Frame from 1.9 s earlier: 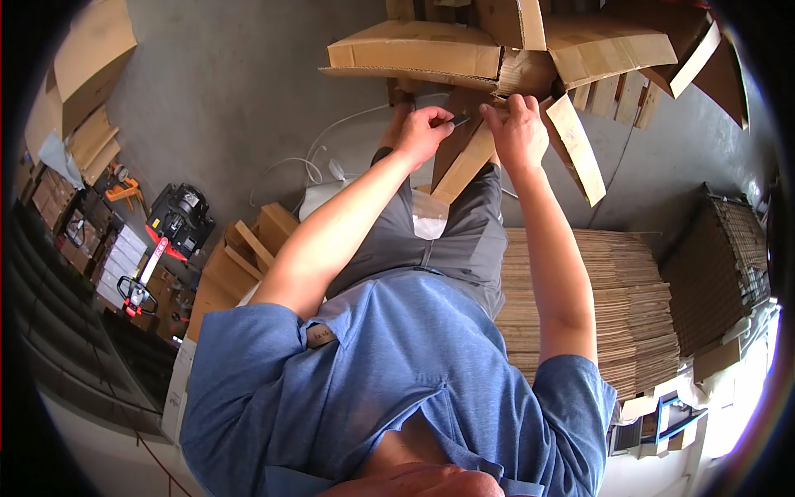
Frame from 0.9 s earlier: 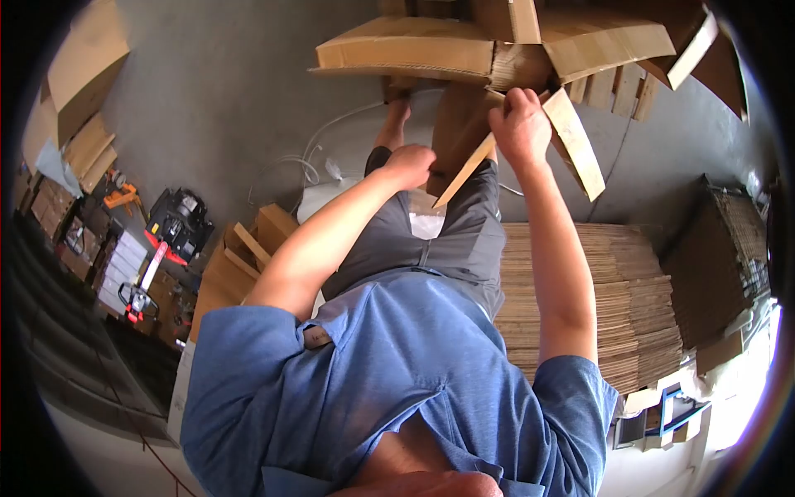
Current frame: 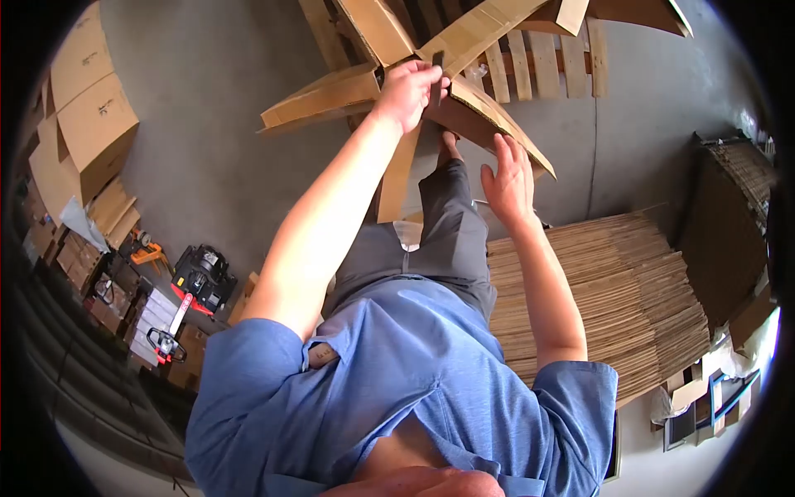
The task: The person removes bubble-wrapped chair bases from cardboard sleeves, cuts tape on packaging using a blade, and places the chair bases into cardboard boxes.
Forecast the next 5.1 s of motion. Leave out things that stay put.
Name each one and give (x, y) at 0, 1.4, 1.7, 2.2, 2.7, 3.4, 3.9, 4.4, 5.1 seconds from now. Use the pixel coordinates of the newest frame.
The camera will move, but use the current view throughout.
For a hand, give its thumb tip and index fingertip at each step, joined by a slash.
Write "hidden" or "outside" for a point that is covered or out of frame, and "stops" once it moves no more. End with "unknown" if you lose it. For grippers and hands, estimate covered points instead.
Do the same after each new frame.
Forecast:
thin metal blade: (436, 78) (554, 199) (582, 183) (592, 180) (624, 125) outside hidden hidden hidden
left hand: (430, 73)/(433, 73) (552, 200)/(550, 202) (576, 188)/(574, 191) (588, 180)/(582, 180) (583, 84)/(550, 62) (590, 16)/(576, 7) (585, 9)/(573, 5) stops
right hand: (484, 167)/(496, 136) (556, 205)/(551, 211) (576, 204)/(581, 200) (587, 201)/(593, 199) (624, 133)/(624, 138) (663, 7)/(663, 14) unknown

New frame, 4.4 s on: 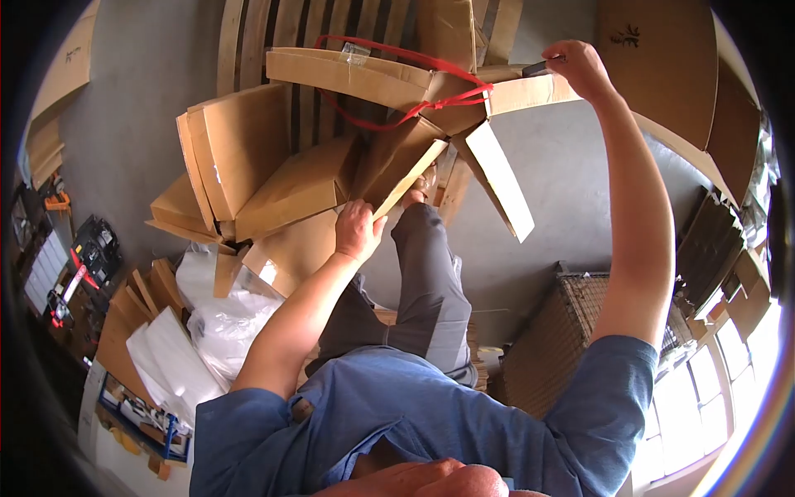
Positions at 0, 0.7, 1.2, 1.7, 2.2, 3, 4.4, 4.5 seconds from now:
thin metal blade: (538, 67) (592, 57) (558, 122) (444, 364) (465, 436) hidden hidden hidden
left hand: (382, 217)/(369, 216) (382, 217)/(368, 215) (382, 216)/(368, 212) (350, 255)/(345, 237) (334, 288)/(331, 275) (362, 328)/(359, 318) (470, 286)/(462, 287) (487, 289)/(478, 283)
right hand: (550, 60)/(547, 53) (600, 62)/(598, 59) (569, 135)/(572, 136) (440, 369)/(441, 369) (459, 437)/(459, 436) (469, 445)/(470, 443) (553, 339)/(550, 337) (581, 326)/(579, 323)

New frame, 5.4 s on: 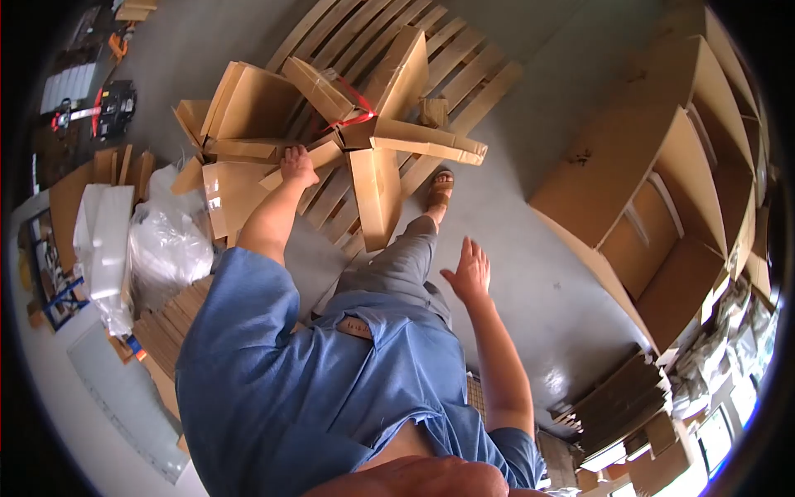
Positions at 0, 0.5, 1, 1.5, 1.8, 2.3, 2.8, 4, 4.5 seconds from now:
star-shaped cardboard sleeve: (355, 132) (355, 132) (355, 132) (358, 137) (357, 124) (416, 63) outside hidden hidden
red plastic strap: (356, 109) (355, 118) (243, 83) (285, 130) (285, 130) (285, 130) (285, 130) hidden hidden
left hand: (307, 173)/(297, 143) (354, 126)/(349, 122) (301, 128)/(288, 105) (324, 159)/(317, 135) (318, 155)/(314, 134) (356, 112)/(358, 67) outside unknown
right hand: (443, 272)/(468, 238) (452, 173)/(455, 132) (453, 161)/(457, 126) (458, 152)/(455, 138) (467, 155)/(465, 136) (567, 141)/(562, 117) (660, 75)/(657, 61) unknown

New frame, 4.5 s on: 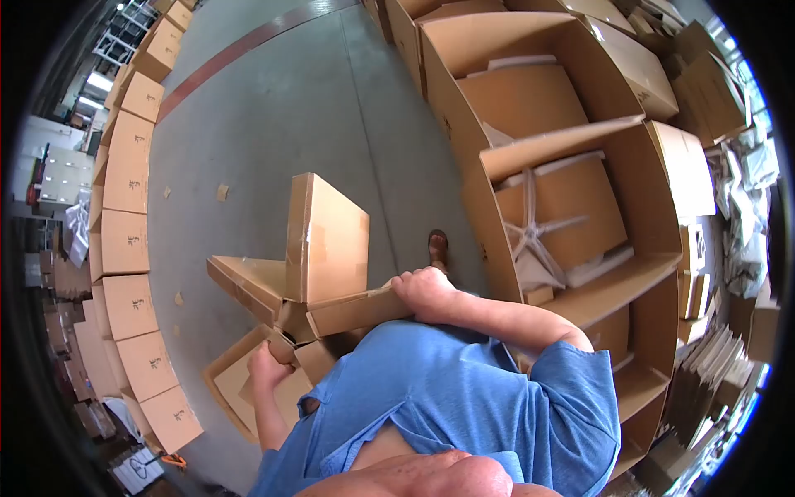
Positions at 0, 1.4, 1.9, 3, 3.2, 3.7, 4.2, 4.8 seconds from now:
star-shaped cardboard sleeve: (292, 326) (252, 97) (260, 65) (303, 73) (304, 71) (304, 57) (312, 68) (314, 65)
left hand: (294, 368)/(271, 347) (240, 97)/(229, 90) (241, 57)/(236, 52) (278, 67)/(278, 63) (285, 58)/(284, 49) (314, 46)/(316, 43) (320, 45)/(320, 40) (324, 43)/(322, 41)
right hand: (417, 304)/(405, 286) (343, 39)/(337, 31) (335, 13)/(332, 8) (346, 43)/(344, 38) (343, 42)/(343, 36) (328, 37)/(334, 38) (300, 48)/(296, 47) (302, 59)/(305, 58)

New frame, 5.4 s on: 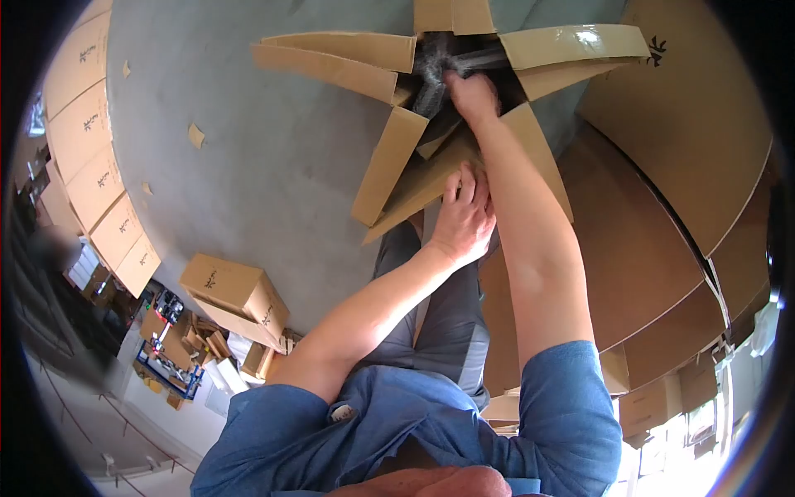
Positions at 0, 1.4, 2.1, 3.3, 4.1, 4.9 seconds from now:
bubble-wrapped chair base: (437, 65) (507, 250) (518, 151) (546, 165) (505, 132) (502, 128)
left hand: (489, 216)/(493, 182) (328, 198)/(352, 187) outside (553, 9)/(569, 7) (545, 1)/outside outside
right hand: (445, 70)/(465, 85) (480, 323)/(499, 291) (489, 196)/(500, 165) (551, 172)/(534, 177) (510, 136)/(501, 136) (510, 135)/(504, 135)

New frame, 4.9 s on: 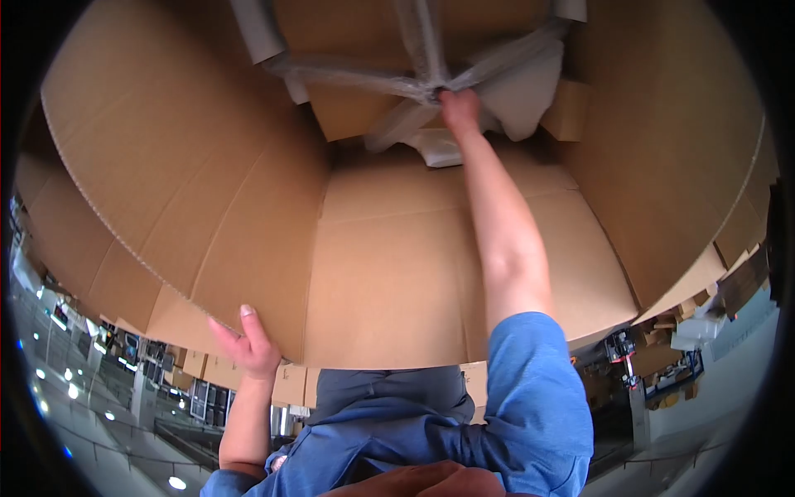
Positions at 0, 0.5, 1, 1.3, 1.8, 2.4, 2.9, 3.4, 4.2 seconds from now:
star-shaped cardboard sleeve: (241, 355) (241, 355) (241, 355) (241, 355) (241, 355) (241, 355) (241, 355) (241, 355) (254, 305)
left hand: (244, 310)/(218, 289) (243, 310)/(220, 287) (246, 306)/(230, 290) (239, 299)/(220, 285) (252, 407)/(225, 405) (298, 368)/(298, 364) (285, 355)/(289, 351) (261, 358)/(256, 354) (250, 339)/(247, 336)
right hand: (440, 91)/(445, 91) (441, 103)/(460, 91) (442, 116)/(456, 102) (246, 496)/(233, 496) outside outside outside (221, 476)/(220, 475) (258, 320)/(244, 314)

